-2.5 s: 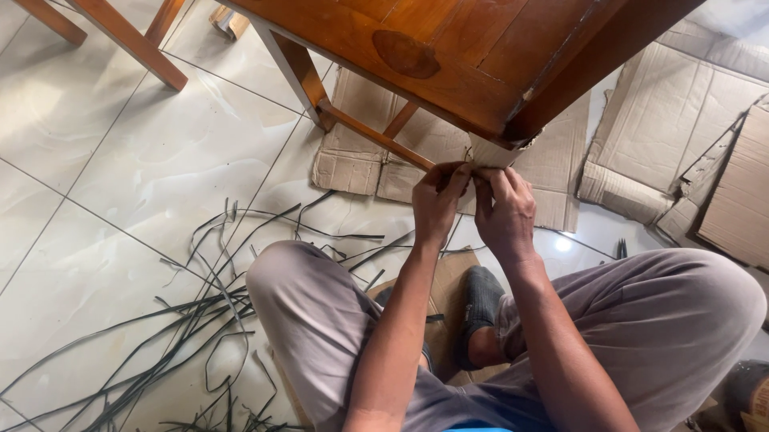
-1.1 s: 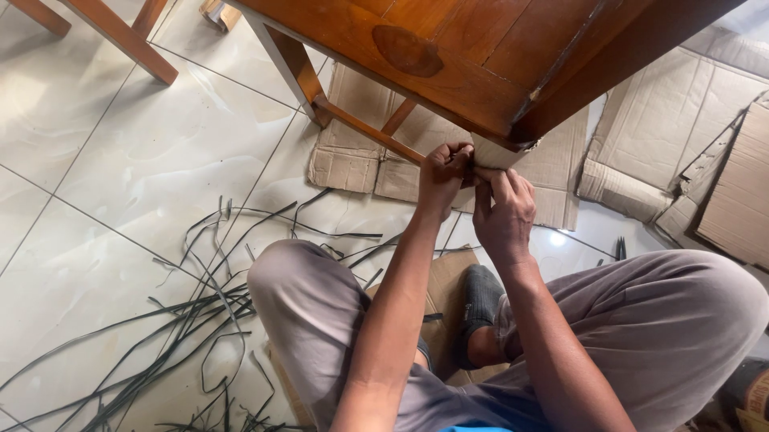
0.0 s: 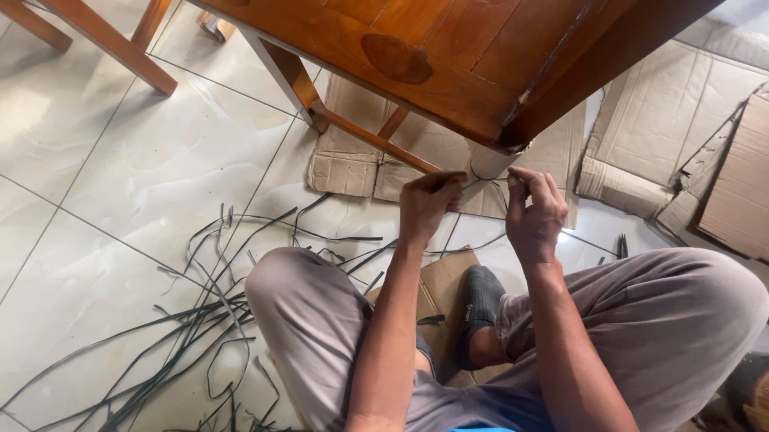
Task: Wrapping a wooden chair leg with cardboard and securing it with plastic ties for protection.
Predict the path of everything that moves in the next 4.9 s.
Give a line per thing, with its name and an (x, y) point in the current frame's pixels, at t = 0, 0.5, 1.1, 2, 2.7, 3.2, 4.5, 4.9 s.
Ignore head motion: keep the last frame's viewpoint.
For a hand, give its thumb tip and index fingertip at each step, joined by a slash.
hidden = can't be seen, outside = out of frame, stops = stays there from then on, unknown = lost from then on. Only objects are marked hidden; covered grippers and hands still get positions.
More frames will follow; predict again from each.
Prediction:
black plastic tie: (483, 179) (489, 179) (495, 178) (493, 177) (489, 180) (487, 182) (498, 176) (500, 179)
left hand: (462, 184)/(463, 183) (484, 191)/(484, 188) (482, 184)/(485, 185) (481, 181)/(487, 185) (476, 183)/(484, 192) (467, 180)/(474, 185) (488, 173)/(508, 166) (489, 170)/(495, 169)
right hand: (514, 176)/(511, 170) (515, 172)/(511, 169) (522, 165)/(519, 164) (502, 173)/(508, 178) (498, 166)/(502, 170) (503, 177)/(501, 173) (498, 178)/(494, 175) (497, 180)/(495, 172)

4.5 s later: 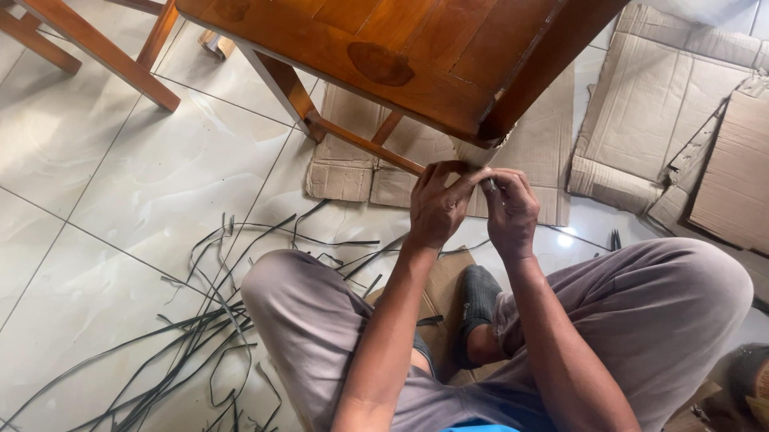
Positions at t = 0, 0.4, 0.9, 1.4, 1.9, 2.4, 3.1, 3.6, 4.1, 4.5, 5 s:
left hand: (476, 174)/(494, 167) (478, 172)/(483, 170) (475, 174)/(479, 170) (473, 171)/(479, 168) (475, 171)/(478, 170) (473, 178)/(473, 175) (471, 174)/(471, 174) (471, 172)/(473, 179) (472, 171)/(477, 179) (478, 177)/(483, 186) (477, 182)/(485, 172)

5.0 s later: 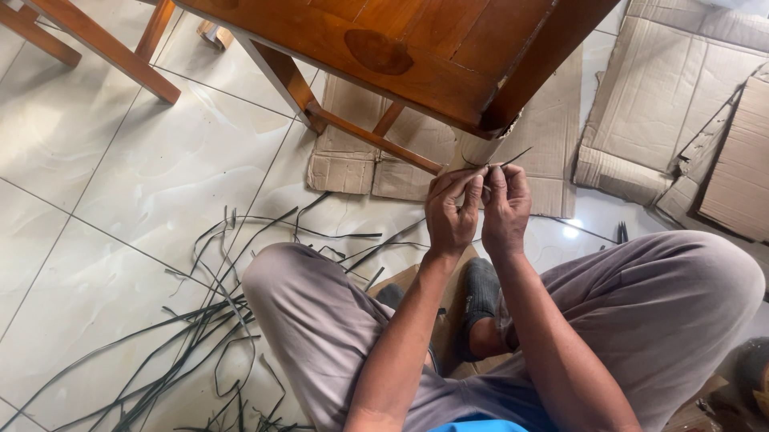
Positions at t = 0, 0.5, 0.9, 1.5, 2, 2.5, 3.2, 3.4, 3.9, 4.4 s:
left hand: (480, 178)/(488, 168) (487, 180)/(494, 170) (484, 182)/(491, 173) (483, 184)/(491, 173) (493, 166)/(502, 158) (492, 163)/(498, 161) (489, 165)/(496, 162) (485, 165)/(487, 163) (481, 173)/(481, 169) (476, 167)/(475, 166)
right hand: (496, 171)/(489, 171) (502, 168)/(507, 167) (496, 171)/(493, 166) (498, 172)/(492, 170) (502, 170)/(497, 168) (502, 167)/(505, 164) (497, 173)/(495, 166) (494, 175)/(491, 170) (489, 176)/(484, 175) (503, 169)/(507, 167)

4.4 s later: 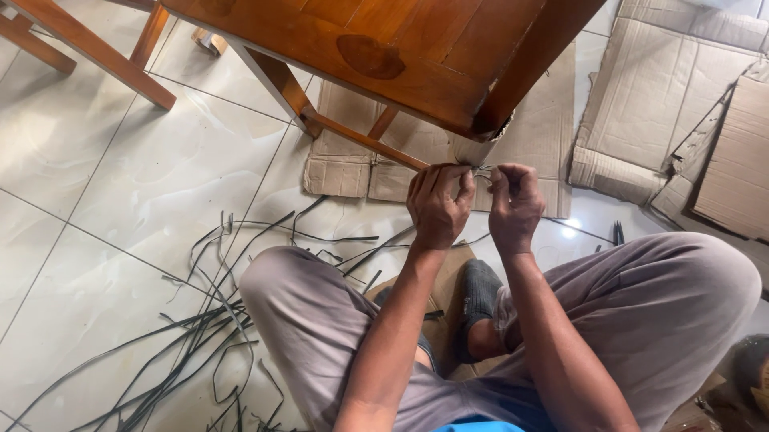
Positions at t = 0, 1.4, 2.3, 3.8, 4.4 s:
left hand: (469, 168)/(469, 167) (465, 165)/(463, 167) (453, 198)/(442, 172) (451, 208)/(450, 164) (432, 226)/(431, 199)
right hand: (497, 170)/(501, 168) (492, 174)/(492, 179) (465, 203)/(464, 206) (448, 193)/(465, 159) (432, 247)/(440, 233)

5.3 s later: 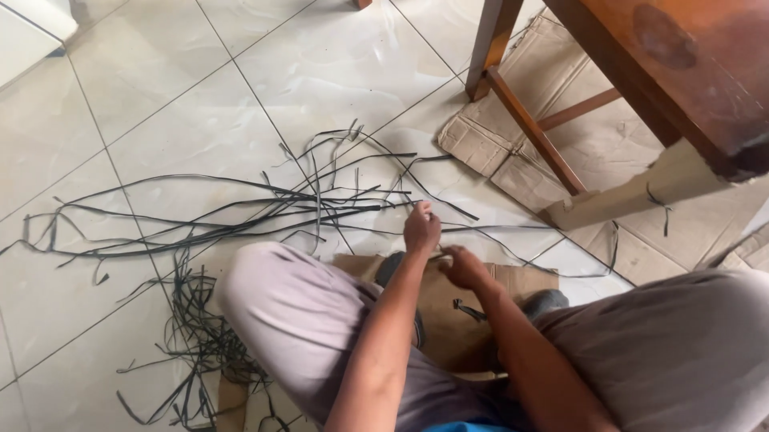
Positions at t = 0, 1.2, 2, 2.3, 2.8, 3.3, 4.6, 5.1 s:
black plastic tie: hidden (356, 120) (362, 135) (379, 133) (482, 190) (542, 209) (632, 177) (620, 168)
left hand: (432, 216)/(430, 205) (355, 148)/(353, 132) (366, 146)/(371, 137) (378, 131)/(376, 131) (489, 179)/(486, 178) (545, 203)/(539, 199) (622, 156)/(641, 125) (605, 143)/(610, 138)
right hand: (439, 262)/(442, 251) (421, 274)/(435, 237) (418, 271)/(429, 235) (418, 272)/(430, 238) (477, 218)/(476, 220) (551, 205)/(548, 211) (648, 164)/(640, 162) (647, 161)/(644, 165)

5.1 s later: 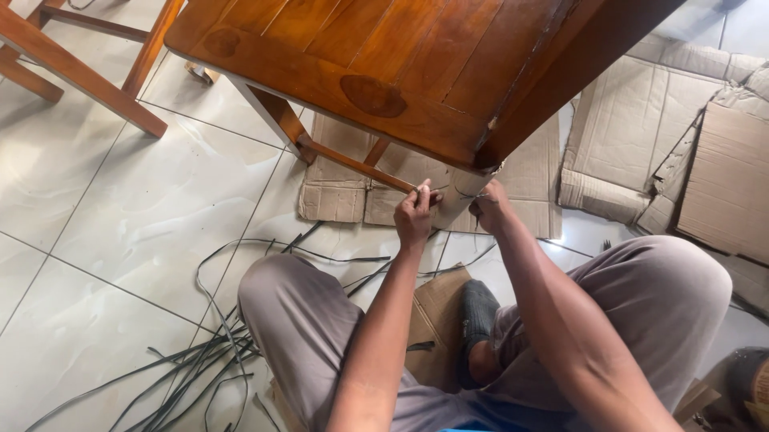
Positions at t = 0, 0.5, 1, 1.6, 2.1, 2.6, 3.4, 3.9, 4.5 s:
black plastic tie: (452, 198) (452, 216) (455, 225) (455, 232) (453, 235) (448, 226) (449, 225) (447, 225) (448, 217)
left hand: (425, 188)/(428, 179) (437, 209)/(436, 207) (452, 223)/(451, 224) (460, 229)/(459, 229) (453, 235)/(454, 233) (448, 233)/(450, 226) (446, 226)/(444, 228) (449, 221)/(444, 226) (450, 219)/(449, 218)
right hand: (467, 180)/(469, 183) (476, 208)/(476, 206) (468, 221)/(467, 220) (453, 244)/(449, 246) (461, 227)/(463, 222) (448, 226)/(453, 226) (454, 236)/(450, 225) (449, 233)/(451, 228) (451, 223)/(451, 225)

